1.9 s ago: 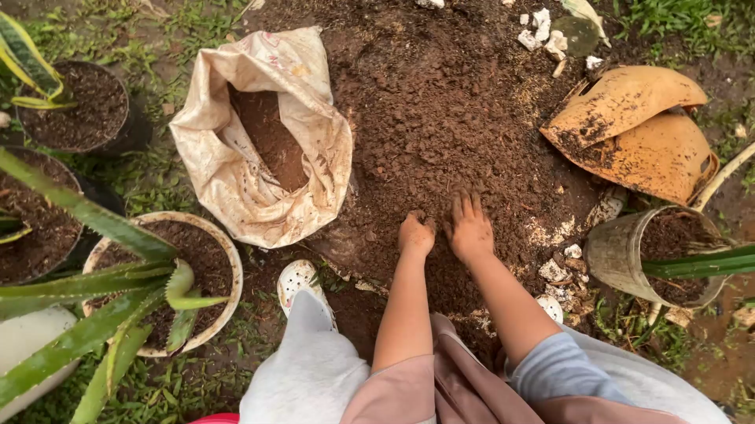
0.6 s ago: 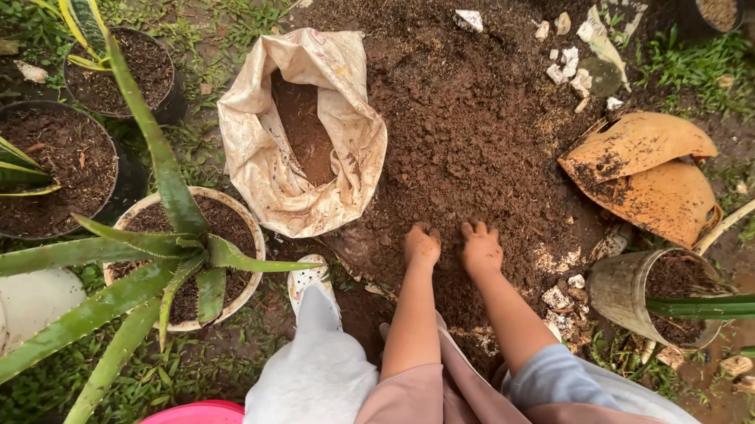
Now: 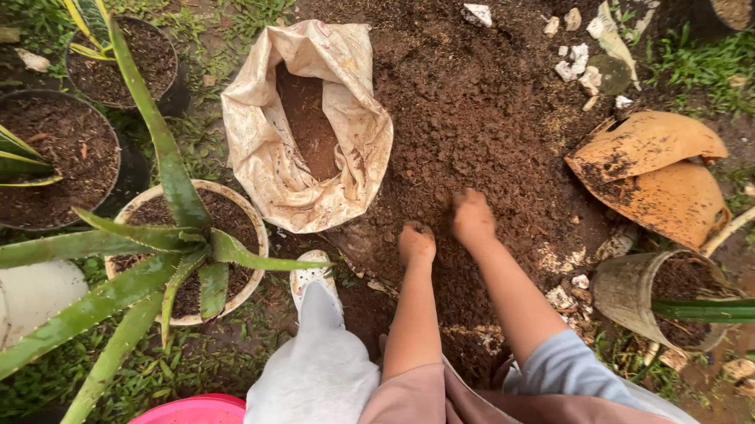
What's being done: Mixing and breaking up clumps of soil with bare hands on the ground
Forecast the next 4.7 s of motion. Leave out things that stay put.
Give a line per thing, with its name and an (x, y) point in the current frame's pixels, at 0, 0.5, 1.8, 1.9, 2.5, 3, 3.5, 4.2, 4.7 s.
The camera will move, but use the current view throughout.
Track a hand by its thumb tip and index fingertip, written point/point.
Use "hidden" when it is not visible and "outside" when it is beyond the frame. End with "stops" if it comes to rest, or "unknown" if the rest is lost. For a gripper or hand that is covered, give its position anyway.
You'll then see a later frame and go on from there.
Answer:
handful of moist brown soil: hidden hidden (514, 262) (511, 260) (499, 264) (498, 264) (503, 265) stops
left hand: (428, 232)/(422, 230) (417, 233)/(400, 229) (501, 258)/(483, 245) (498, 256)/(480, 244) (497, 248)/(477, 244) (494, 246)/(475, 240) (493, 248)/(478, 238) (500, 254)/(489, 246) (506, 256)/(496, 252)
right hand: (461, 201)/(466, 195) (445, 245)/(435, 228) (526, 255)/(528, 250) (526, 255)/(526, 245) (503, 261)/(506, 244) (507, 272)/(511, 263) (510, 262)/(512, 263) (514, 268)/(522, 261) (504, 276)/(512, 266)

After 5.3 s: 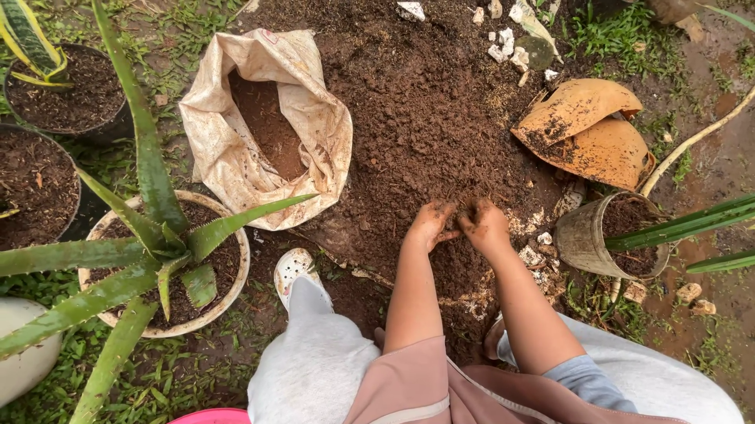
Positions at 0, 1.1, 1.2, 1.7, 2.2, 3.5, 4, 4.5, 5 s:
handful of moist brown soil: (460, 216) (458, 216) (456, 216) (445, 202) (434, 201) (425, 196) (417, 197) (432, 203) (438, 203)
left hand: (456, 200)/(445, 199) (450, 212)/(439, 202) (446, 212)/(435, 201) (442, 194)/(433, 182) (423, 201)/(409, 188) (415, 199)/(410, 192) (412, 190)/(396, 192) (426, 196)/(426, 201) (426, 194)/(425, 196)
right hand: (459, 221)/(468, 208) (457, 222)/(470, 214) (457, 222)/(470, 212) (455, 205)/(463, 208) (463, 198)/(457, 194) (462, 188)/(447, 184) (428, 200)/(428, 192) (450, 198)/(441, 192) (465, 189)/(453, 187)

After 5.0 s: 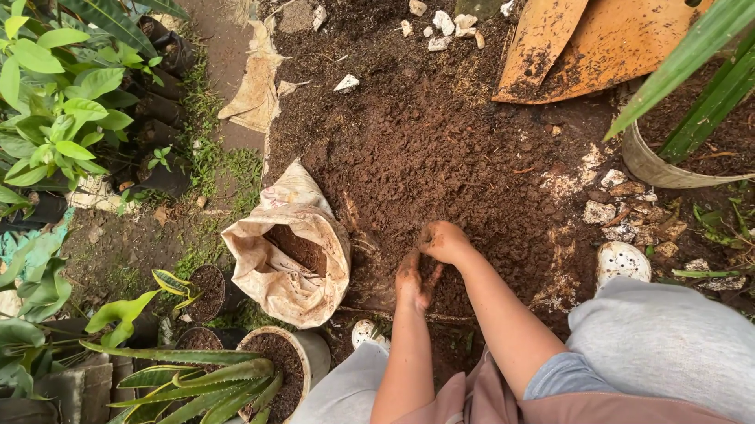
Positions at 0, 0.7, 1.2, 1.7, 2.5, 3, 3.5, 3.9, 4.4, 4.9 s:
left hand: (415, 249)/(419, 249) (412, 249)/(415, 247) (418, 243)/(417, 240) (425, 248)/(422, 237) (429, 253)/(426, 246) (426, 255)/(416, 254) (429, 248)/(422, 252) (430, 251)/(424, 249) (419, 235)/(430, 236) (401, 248)/(413, 245)
right hand: (420, 241)/(423, 237) (417, 245)/(420, 237) (420, 241)/(428, 227) (440, 242)/(440, 238) (452, 230)/(470, 226) (486, 205)/(504, 213) (478, 231)/(514, 245) (462, 233)/(489, 243) (429, 199)/(434, 204) (420, 240)/(422, 229)

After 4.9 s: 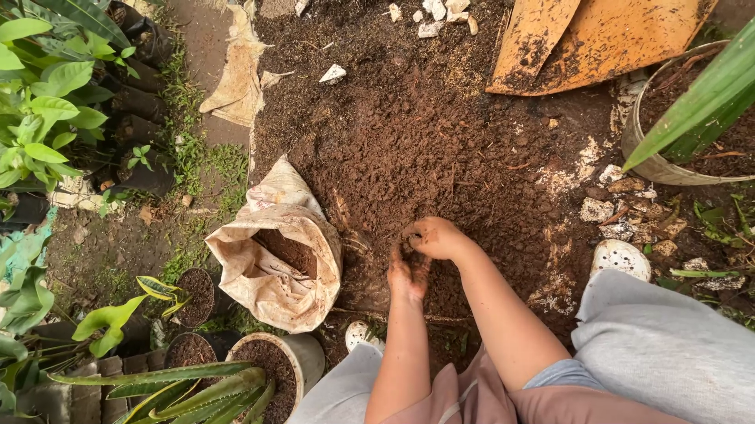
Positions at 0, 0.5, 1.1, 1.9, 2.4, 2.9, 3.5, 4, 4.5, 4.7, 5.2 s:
handful of moist brown soil: (412, 250) (416, 245) (422, 243) (428, 246) (431, 245) (446, 237) (443, 243) (433, 252) (439, 245) (445, 240) (448, 248)
left hand: (392, 246)/(405, 242) (407, 233)/(414, 239) (406, 246)/(409, 244) (412, 244)/(419, 242) (417, 234)/(426, 232) (435, 223)/(432, 217) (434, 223)/(435, 216) (429, 231)/(430, 222) (425, 231)/(438, 223) (434, 233)/(444, 222) (447, 233)/(450, 223)
right hand: (410, 243)/(412, 229) (414, 241)/(418, 217) (427, 227)/(431, 227) (425, 238)/(436, 222) (430, 235)/(431, 224) (442, 238)/(442, 223) (427, 258)/(433, 246) (417, 282)/(427, 260) (422, 268)/(437, 243) (434, 251)/(439, 239) (430, 270)/(440, 249)

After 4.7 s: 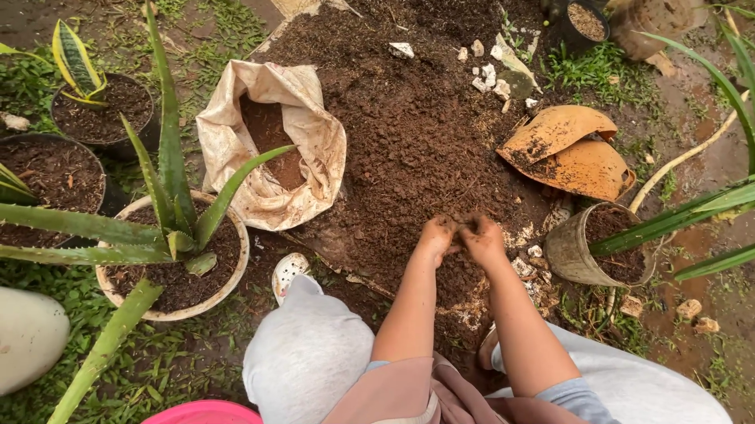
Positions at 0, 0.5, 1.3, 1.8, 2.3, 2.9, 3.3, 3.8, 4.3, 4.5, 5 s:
left hand: (453, 218)/(453, 216) (458, 224)/(453, 220) (462, 229)/(446, 214) (437, 215)/(433, 214) (406, 214)/(400, 214) (378, 225)/(381, 225) (410, 218)/(399, 220) (412, 225)/(407, 220) (430, 223)/(417, 223) (425, 223)/(416, 223) (422, 226)/(429, 226)
right hand: (456, 228)/(460, 223) (457, 237)/(469, 228) (474, 224)/(481, 224) (466, 227)/(476, 223) (436, 218)/(443, 212) (399, 212)/(402, 193) (422, 231)/(426, 223) (447, 195)/(454, 176) (448, 228)/(456, 219) (458, 225)/(464, 221) (545, 246)/(538, 247)

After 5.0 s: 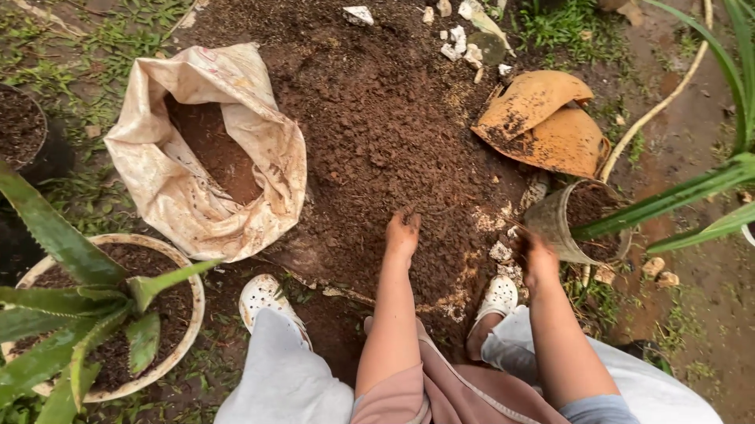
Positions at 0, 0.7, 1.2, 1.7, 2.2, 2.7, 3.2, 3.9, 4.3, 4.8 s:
left hand: (398, 214)/(405, 212) (393, 212)/(389, 212) (399, 216)/(385, 214) (410, 214)/(399, 211) (410, 212)/(397, 209) (398, 220)/(389, 219) (380, 227)/(375, 225) (375, 221)/(377, 226) (393, 222)/(384, 221) (393, 223)/(386, 220)
right hand: (527, 230)/(519, 231) (501, 226)/(511, 227) (450, 221)/(453, 214) (483, 217)/(488, 215) (516, 229)/(521, 230) (414, 238)/(427, 194) (441, 199)/(437, 187) (417, 237)/(416, 226) (400, 215)/(406, 200) (421, 186)/(426, 185)

